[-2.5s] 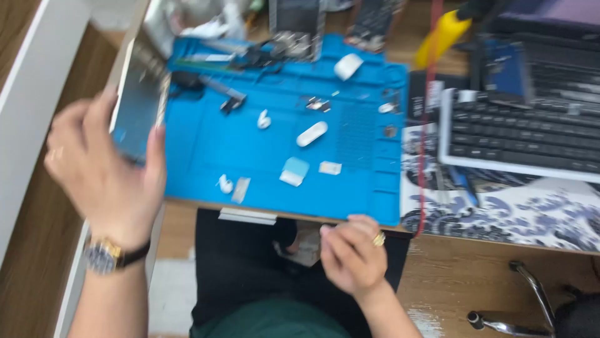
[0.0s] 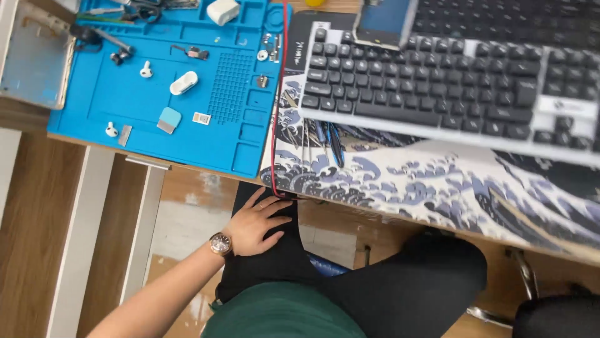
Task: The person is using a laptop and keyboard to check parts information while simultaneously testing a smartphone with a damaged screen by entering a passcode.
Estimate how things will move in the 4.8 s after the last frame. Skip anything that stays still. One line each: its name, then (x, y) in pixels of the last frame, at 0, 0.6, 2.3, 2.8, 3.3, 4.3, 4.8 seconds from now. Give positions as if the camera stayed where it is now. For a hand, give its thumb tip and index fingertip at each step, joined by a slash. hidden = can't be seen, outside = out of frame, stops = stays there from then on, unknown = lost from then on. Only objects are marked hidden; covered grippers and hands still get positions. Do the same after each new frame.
blue detached phone screen: (384, 17) (384, 17) (384, 17) (384, 17) (384, 17) outside outside
left hand: (283, 229)/(288, 217) (326, 237)/(319, 220) (345, 166)/(323, 142) (370, 173)/(363, 141) (367, 177)/(361, 145) (418, 3)/outside (442, 19)/outside
right hand: (529, 322)/(516, 302) (506, 282)/(495, 262) unknown

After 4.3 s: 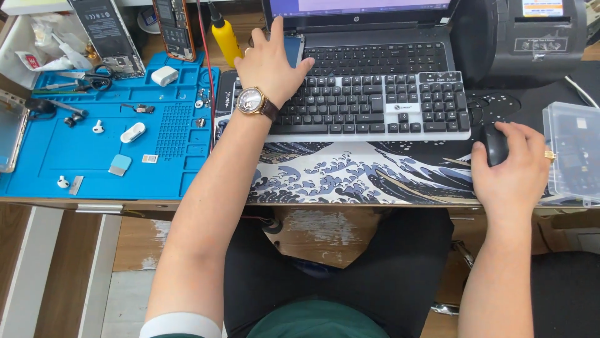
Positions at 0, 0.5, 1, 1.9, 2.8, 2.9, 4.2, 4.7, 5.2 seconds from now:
smartphone in amber case: hidden hidden hidden hidden outside (277, 12) (313, 214) (302, 184) (337, 172)
black computer mouse: (494, 143) (496, 143) (491, 144) (490, 143) (490, 145) (491, 144) hidden (471, 158) (493, 150)
blue detached phone screen: (290, 52) (320, 52) (321, 51) (319, 62) stops
left hand: (311, 57)/(279, 18) (328, 65)/(312, 28) (341, 66)/(319, 34) outside (245, 22)/outside (247, 72)/(255, 45) (268, 228)/(281, 219) (269, 206)/(271, 193) (315, 189)/(287, 156)

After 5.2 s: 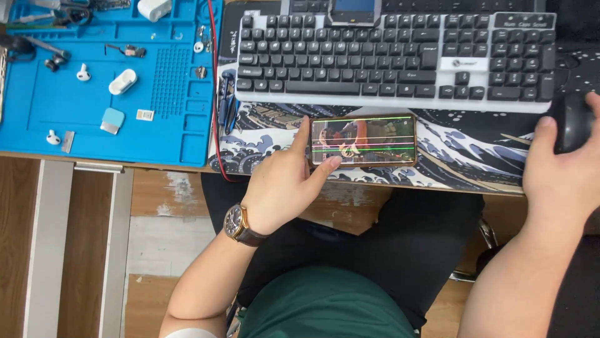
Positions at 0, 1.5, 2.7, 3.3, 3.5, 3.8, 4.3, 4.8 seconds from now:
black computer mouse: (572, 123) (578, 111) (570, 112) (568, 115) (567, 117) (564, 119) (567, 118) (575, 114)
left hand: (336, 162)/(303, 117) (319, 130)/(312, 91) stops
right hand: (551, 121)/(588, 105) (555, 115)/(591, 88) (553, 115)/(582, 87) (552, 119)/(577, 94) (552, 118)/(577, 94) (551, 120)/(574, 95) (551, 120)/(575, 94) (549, 120)/(597, 97)

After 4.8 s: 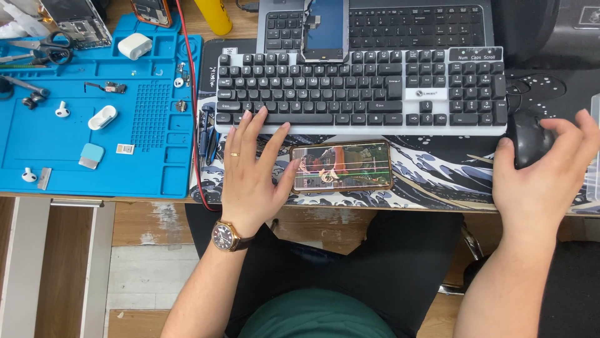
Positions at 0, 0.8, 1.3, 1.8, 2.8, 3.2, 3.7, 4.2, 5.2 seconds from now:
left hand: (296, 159)/(289, 126) (297, 159)/(290, 126) (297, 158)/(290, 126) (295, 158)/(289, 127) (280, 111)/(274, 91) (280, 109)/(275, 89) (279, 112)/(276, 93) (279, 113)/(276, 94) (258, 101)/(243, 73)
right hand: (509, 142)/(547, 122) (524, 142)/(558, 116) (518, 141)/(542, 119) (520, 140)/(542, 119) (520, 138)/(549, 117) (523, 135)/(543, 115) (522, 136)/(543, 116) (526, 133)/(555, 114) (392, 98)/(405, 78)

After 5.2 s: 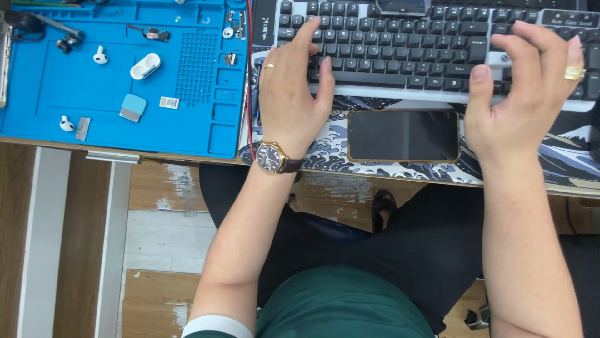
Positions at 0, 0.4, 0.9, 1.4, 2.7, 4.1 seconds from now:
left hand: (324, 60)/(316, 24) (337, 62)/(332, 34) (356, 68)/(338, 34) (348, 68)/(336, 44) (341, 65)/(331, 46) (348, 71)/(337, 51)
right hand: (482, 63)/(494, 43) (478, 68)/(487, 55) (387, 118)/(395, 84) (414, 78)/(437, 43) (364, 83)/(386, 38) outside

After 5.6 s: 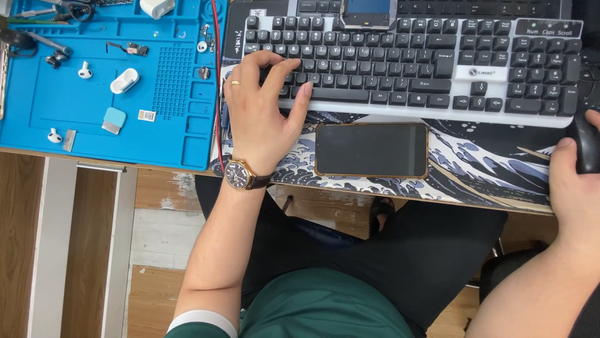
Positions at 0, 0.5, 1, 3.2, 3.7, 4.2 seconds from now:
left hand: (306, 84)/(297, 63) (307, 83)/(298, 63) (306, 83)/(297, 63) (322, 120)/(313, 82) (318, 117)/(312, 81) (318, 115)/(313, 78)

